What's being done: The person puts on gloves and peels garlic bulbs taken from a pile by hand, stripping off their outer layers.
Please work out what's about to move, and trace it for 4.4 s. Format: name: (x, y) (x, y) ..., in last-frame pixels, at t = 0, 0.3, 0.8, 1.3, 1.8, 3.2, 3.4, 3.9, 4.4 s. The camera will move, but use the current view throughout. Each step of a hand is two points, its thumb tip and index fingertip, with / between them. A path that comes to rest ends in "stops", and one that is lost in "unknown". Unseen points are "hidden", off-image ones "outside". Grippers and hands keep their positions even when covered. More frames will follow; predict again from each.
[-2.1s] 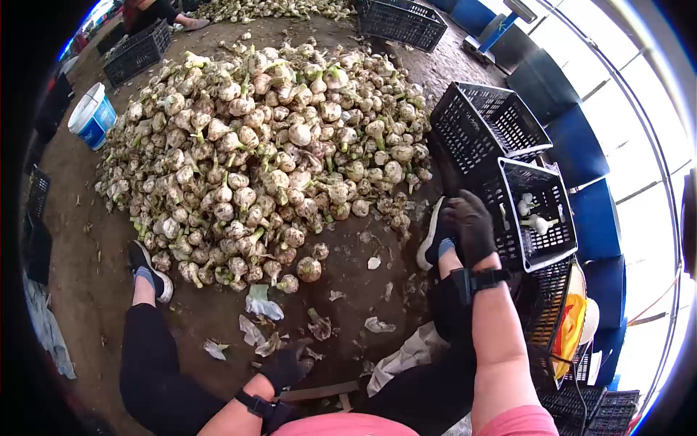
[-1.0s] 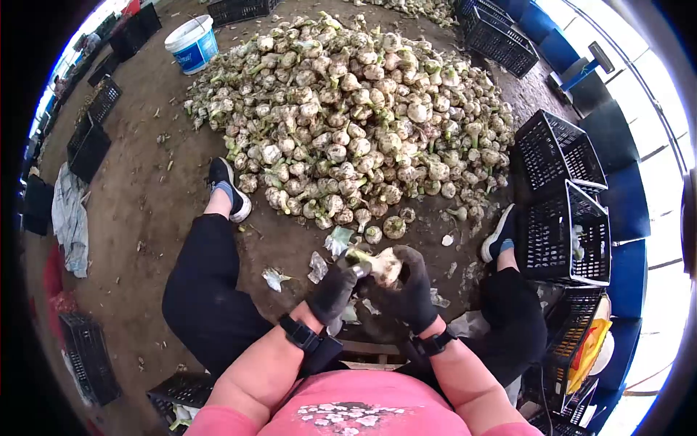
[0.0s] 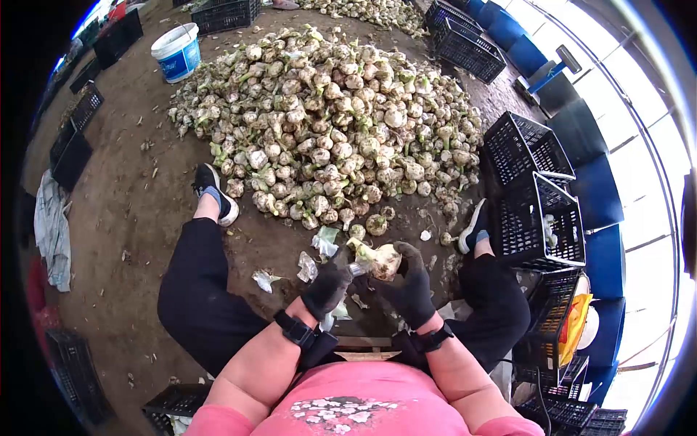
large garlic bulb: (383, 262) (381, 265) (374, 264) (383, 279) (380, 265) (366, 259) (369, 261) (363, 261) (379, 292)
small metal peeling knife: (357, 268) (353, 265) (358, 272) (362, 279) (367, 287) (360, 282) hidden hidden hidden
left hand: (365, 259)/(369, 246) (358, 261)/(364, 247) (352, 263)/(356, 241) (347, 263)/(352, 257) (380, 284)/(383, 250) (367, 280)/(368, 250) (367, 281)/(359, 245) (357, 284)/(355, 245) (374, 300)/(384, 273)
right hand: (370, 279)/(396, 244) (369, 281)/(393, 249) (380, 264)/(378, 253) (398, 263)/(378, 258) (397, 265)/(391, 246) (386, 263)/(387, 263) (380, 267)/(386, 265) (380, 263)/(385, 266) (381, 247)/(386, 235)

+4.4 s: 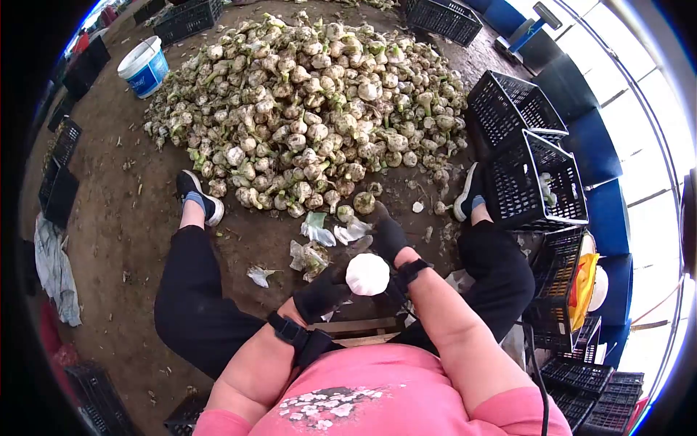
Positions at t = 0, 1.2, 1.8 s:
small garlic bulb: (440, 208) (439, 210) (366, 233)
left hand: (362, 284)/(371, 254) (357, 266)/(359, 248) (356, 238)/(363, 232)
right hand: (369, 226)/(373, 213) (436, 209)/(444, 200) (373, 238)/(365, 218)

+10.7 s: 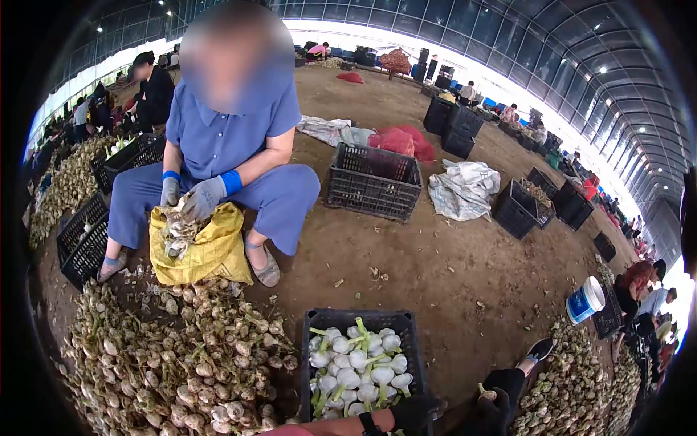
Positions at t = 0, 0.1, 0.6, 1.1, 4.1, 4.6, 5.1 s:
right hand: (486, 399)/(491, 390) (485, 398)/(492, 390) (487, 400)/(490, 393) (592, 370)/(600, 360) unknown

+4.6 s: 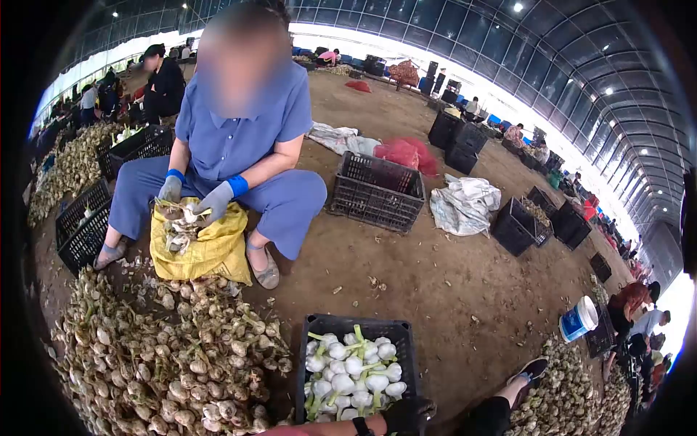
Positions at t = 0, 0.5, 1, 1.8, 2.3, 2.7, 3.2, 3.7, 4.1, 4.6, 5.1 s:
small garlic bulb: hidden hidden (468, 412) (497, 420) (502, 420) (500, 424) (508, 430) (494, 421) (496, 423) (503, 431) outside

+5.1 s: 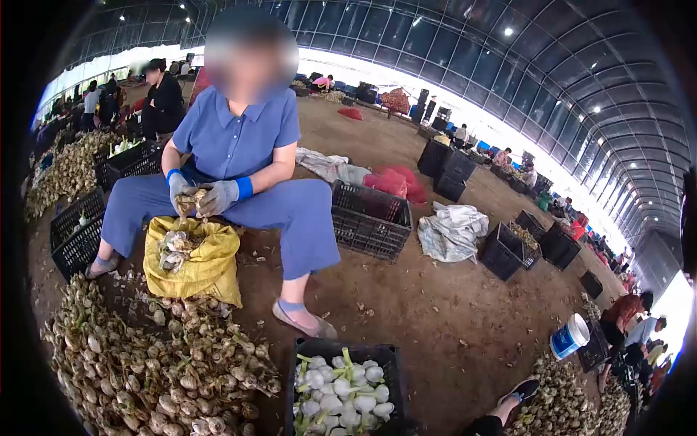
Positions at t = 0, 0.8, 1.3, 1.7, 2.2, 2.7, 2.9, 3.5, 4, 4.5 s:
left hand: (421, 431)/(423, 427) outside outside outside outside unknown
right hand: outside/(493, 434) outside outside outside outside unknown

